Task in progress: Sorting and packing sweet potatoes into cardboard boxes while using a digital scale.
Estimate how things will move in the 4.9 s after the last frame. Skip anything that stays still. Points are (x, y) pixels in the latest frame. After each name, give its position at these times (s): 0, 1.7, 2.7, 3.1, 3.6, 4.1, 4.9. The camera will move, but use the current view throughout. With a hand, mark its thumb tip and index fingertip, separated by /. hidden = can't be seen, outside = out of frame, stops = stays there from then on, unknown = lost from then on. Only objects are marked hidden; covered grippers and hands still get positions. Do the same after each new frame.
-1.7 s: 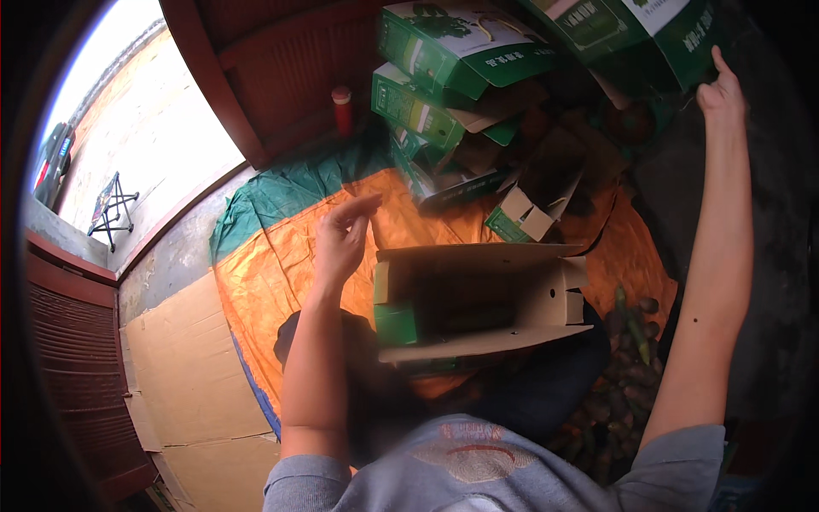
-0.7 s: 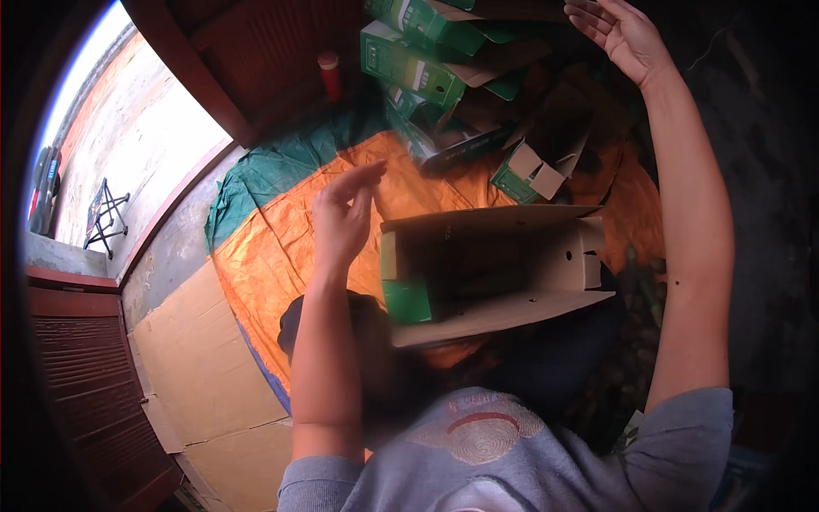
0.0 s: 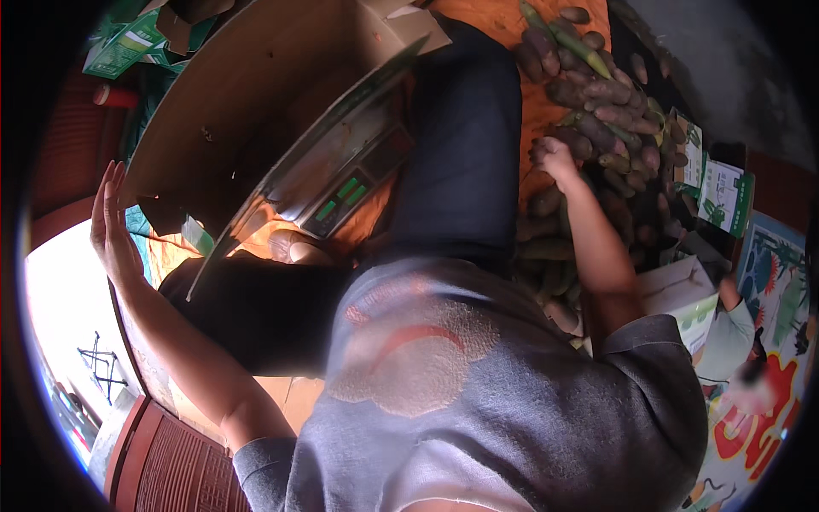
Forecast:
brown sweet potato: (572, 142) (609, 51) hidden hidden hidden hidden hidden
left hand: (110, 180)/(115, 157) (150, 151)/(149, 140) (147, 168)/(151, 164) (143, 166)/(148, 169) (142, 164)/(141, 155) (139, 153)/(143, 136) (106, 184)/(125, 167)
right hand: (546, 147)/(542, 140) (598, 69)/(620, 49) (349, 104)/(314, 79) (341, 84)/(323, 69) outside (524, 225)/(521, 216) (528, 255)/(527, 233)

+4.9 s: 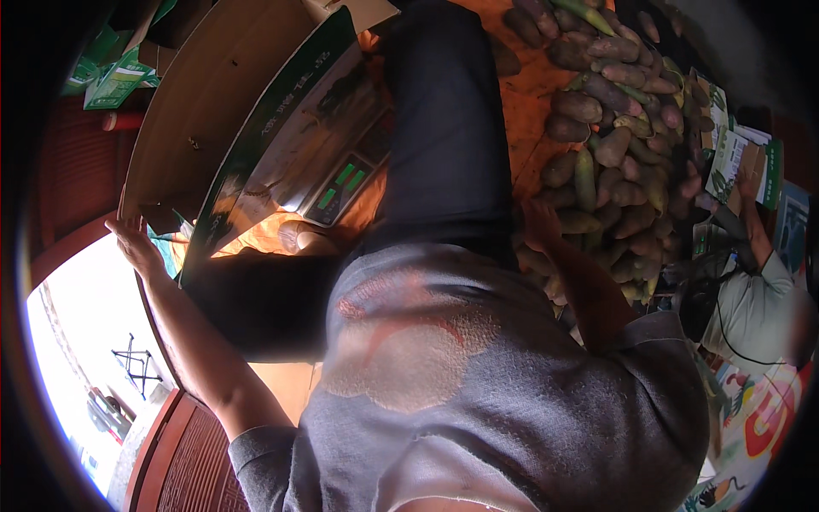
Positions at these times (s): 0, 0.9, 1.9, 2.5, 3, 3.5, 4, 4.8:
left hand: (107, 224)/(124, 205) (94, 233)/(113, 193) (133, 177)/(136, 173) (135, 176)/(140, 166) (102, 225)/(111, 196) (124, 247)/(123, 238) (117, 238)/(120, 230) (107, 229)/(110, 220)
right hand: (532, 227)/(529, 204) (559, 235)/(568, 213) (246, 113)/(230, 84) outside (540, 135)/(538, 124) (510, 235)/(506, 207) (507, 240)/(499, 217) (539, 192)/(554, 168)

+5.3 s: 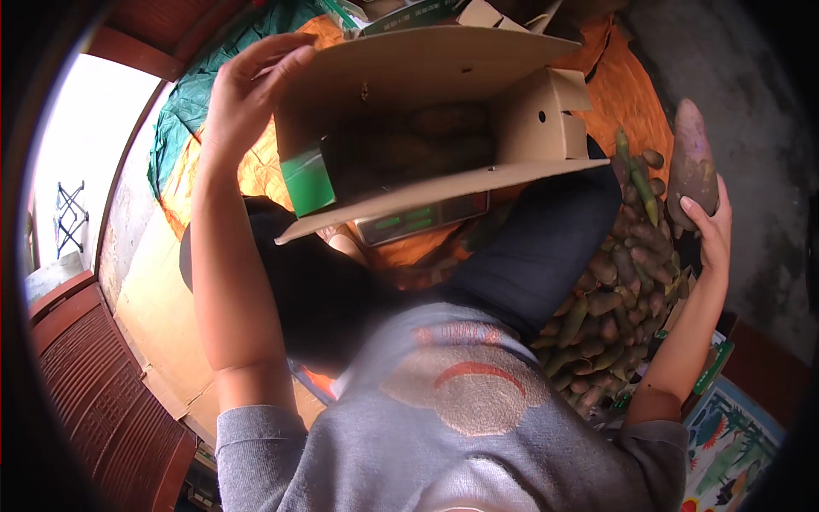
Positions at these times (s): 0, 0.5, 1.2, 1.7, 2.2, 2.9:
large purple sweet potato: (691, 166) (452, 121) (456, 129) stops
left hand: (307, 54)/(311, 41) (326, 57)/(317, 54) (260, 41)/(282, 30) (202, 75)/(230, 58) (210, 90)/(218, 61) (193, 116)/(196, 85)
right hand: (685, 200)/(694, 169) (490, 140)/(487, 94) (648, 211)/(651, 201) (531, 314)/(531, 304) (502, 326)/(503, 315) (559, 317)/(578, 319)

